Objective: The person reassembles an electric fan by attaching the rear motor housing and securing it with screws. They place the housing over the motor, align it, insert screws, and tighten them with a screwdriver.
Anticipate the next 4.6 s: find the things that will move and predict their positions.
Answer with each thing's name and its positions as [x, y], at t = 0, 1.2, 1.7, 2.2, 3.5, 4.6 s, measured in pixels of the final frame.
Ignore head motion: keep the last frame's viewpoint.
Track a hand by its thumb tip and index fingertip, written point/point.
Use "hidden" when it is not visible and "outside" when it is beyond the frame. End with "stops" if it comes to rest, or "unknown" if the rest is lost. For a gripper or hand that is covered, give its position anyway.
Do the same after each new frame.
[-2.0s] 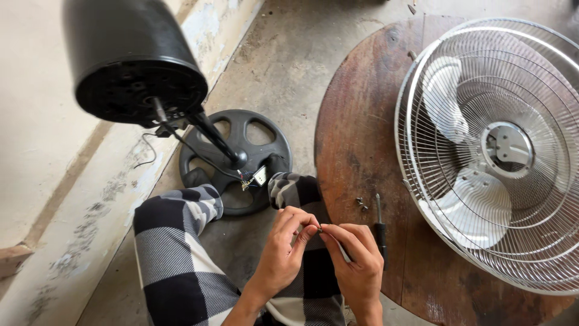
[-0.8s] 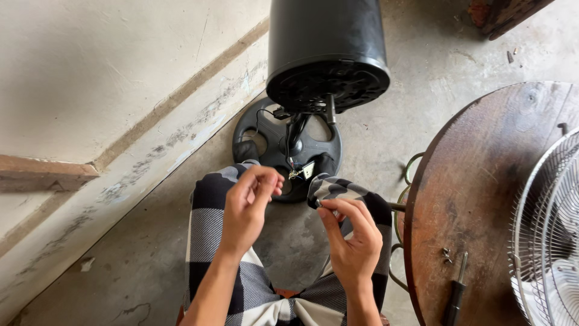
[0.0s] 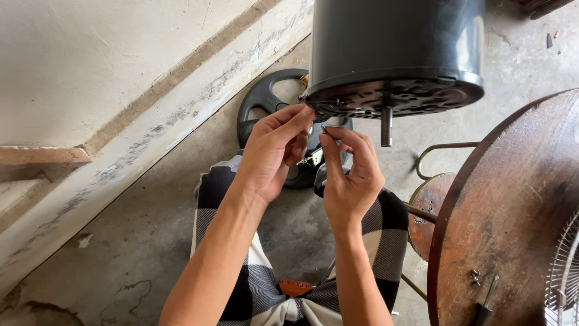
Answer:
black fan motor housing: [396, 54] [402, 56] [404, 56] [407, 58] stops
small metal screw: [323, 129] [325, 119] [327, 117] [329, 119] stops
left hand: [305, 108]/[312, 121] [313, 107]/[321, 117] [316, 108]/[325, 116] [318, 111]/[331, 115] stops
right hand: [322, 139]/[330, 128] [327, 125]/[335, 116] [327, 125]/[333, 119] [330, 126]/[334, 125] [339, 129]/[333, 123] [335, 128]/[330, 121]

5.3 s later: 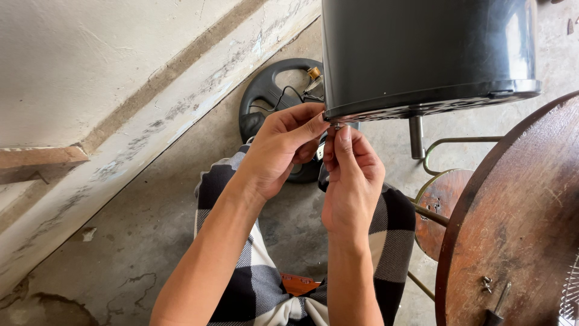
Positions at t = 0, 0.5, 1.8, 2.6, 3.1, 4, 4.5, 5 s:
black fan motor housing: [430, 54] [431, 56] [431, 57] [397, 73] stops
black-handled screwdriver: [496, 313] [496, 313] [496, 313] [496, 313] [496, 313] [496, 313] outside outside
left hand: [325, 116]/[337, 117] [323, 116]/[336, 117] [326, 117]/[337, 116] [310, 127]/[318, 136] [384, 234]/[383, 233] outside outside outside
right hand: [347, 132]/[332, 131] [344, 133]/[334, 129] [345, 131]/[333, 135] [350, 156]/[332, 154] [402, 251]/[402, 239] outside outside outside

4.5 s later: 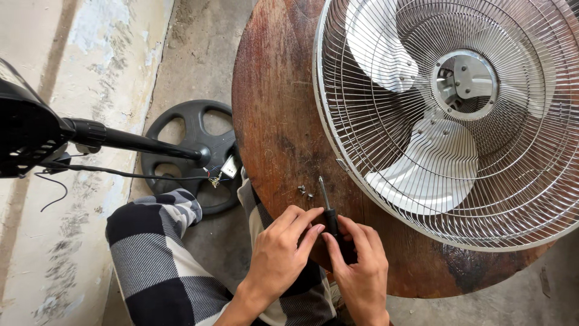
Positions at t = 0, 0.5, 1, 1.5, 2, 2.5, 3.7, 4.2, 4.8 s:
black fan motor housing: [25, 125] [25, 125] [25, 125] [25, 125] [25, 125] [25, 125] outside outside outside
black-handled screwdriver: [331, 219] [331, 222] [283, 236] [211, 246] [136, 238] [114, 213] [115, 200] [108, 198] [126, 195]
small metal screw: hidden hidden hidden hidden hidden hidden [68, 176] [61, 177] [82, 173]
left hand: [320, 229]/[320, 209] [315, 230]/[320, 214] [264, 239]/[267, 230] [185, 252]/[193, 242] [103, 249]/[112, 240] [25, 210]/[50, 201] [34, 183]/[40, 187] [34, 184]/[45, 185] [43, 183]/[46, 184]
right hand: [330, 236]/[342, 216] [331, 238]/[341, 221] [284, 255]/[290, 236] [211, 266]/[213, 245] [124, 254]/[128, 233] [97, 229]/[108, 212] [101, 214]/[111, 199] [96, 211]/[102, 195] [112, 202]/[121, 199]

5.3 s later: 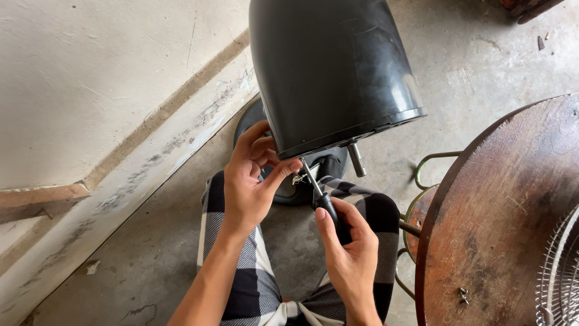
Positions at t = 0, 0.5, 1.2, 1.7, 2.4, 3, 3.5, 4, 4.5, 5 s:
black fan motor housing: [333, 72] [336, 74] [334, 74] [331, 74] [331, 71] [328, 62] [326, 65] stops
left hand: [296, 164]/[275, 126] [294, 157]/[293, 142] [295, 160]/[291, 143] [296, 161]/[291, 143] [299, 161]/[294, 142] [299, 161]/[293, 143] [295, 160]/[293, 141] [293, 161]/[293, 141] stops
right hand: [320, 212]/[322, 203] [322, 212]/[319, 207] [317, 216]/[326, 204] [321, 210]/[326, 204] [331, 206]/[326, 202] [319, 208]/[330, 197] [319, 205]/[324, 196] [326, 198]/[313, 201] [314, 208]/[323, 197] [320, 203]/[328, 191]

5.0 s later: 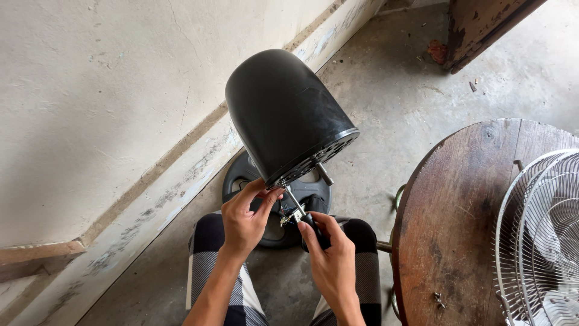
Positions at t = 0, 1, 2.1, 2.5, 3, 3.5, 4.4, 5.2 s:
left hand: [279, 192]/[275, 179] [278, 194]/[275, 182] [279, 192]/[278, 184] [279, 193]/[277, 184] [282, 197]/[279, 189] [281, 203]/[284, 190] [280, 203]/[280, 183] [273, 186]/[268, 188]

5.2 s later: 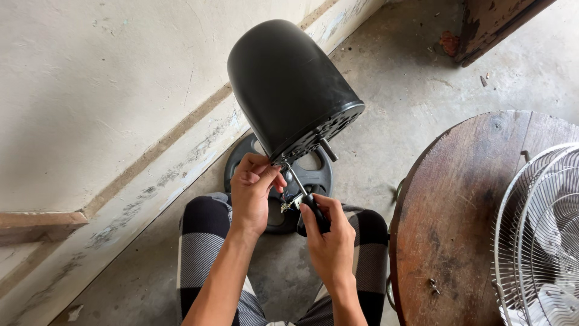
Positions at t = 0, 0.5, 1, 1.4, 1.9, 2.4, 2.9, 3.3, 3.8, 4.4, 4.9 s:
right hand: [304, 206]/[315, 196] [305, 205]/[314, 195] [308, 201]/[308, 198] [310, 199]/[304, 201] [316, 196]/[299, 205] [306, 202]/[303, 197] [305, 201]/[311, 192] [306, 197]/[307, 192] [311, 196]/[302, 196] [305, 202]/[309, 194] [307, 197]/[316, 186]

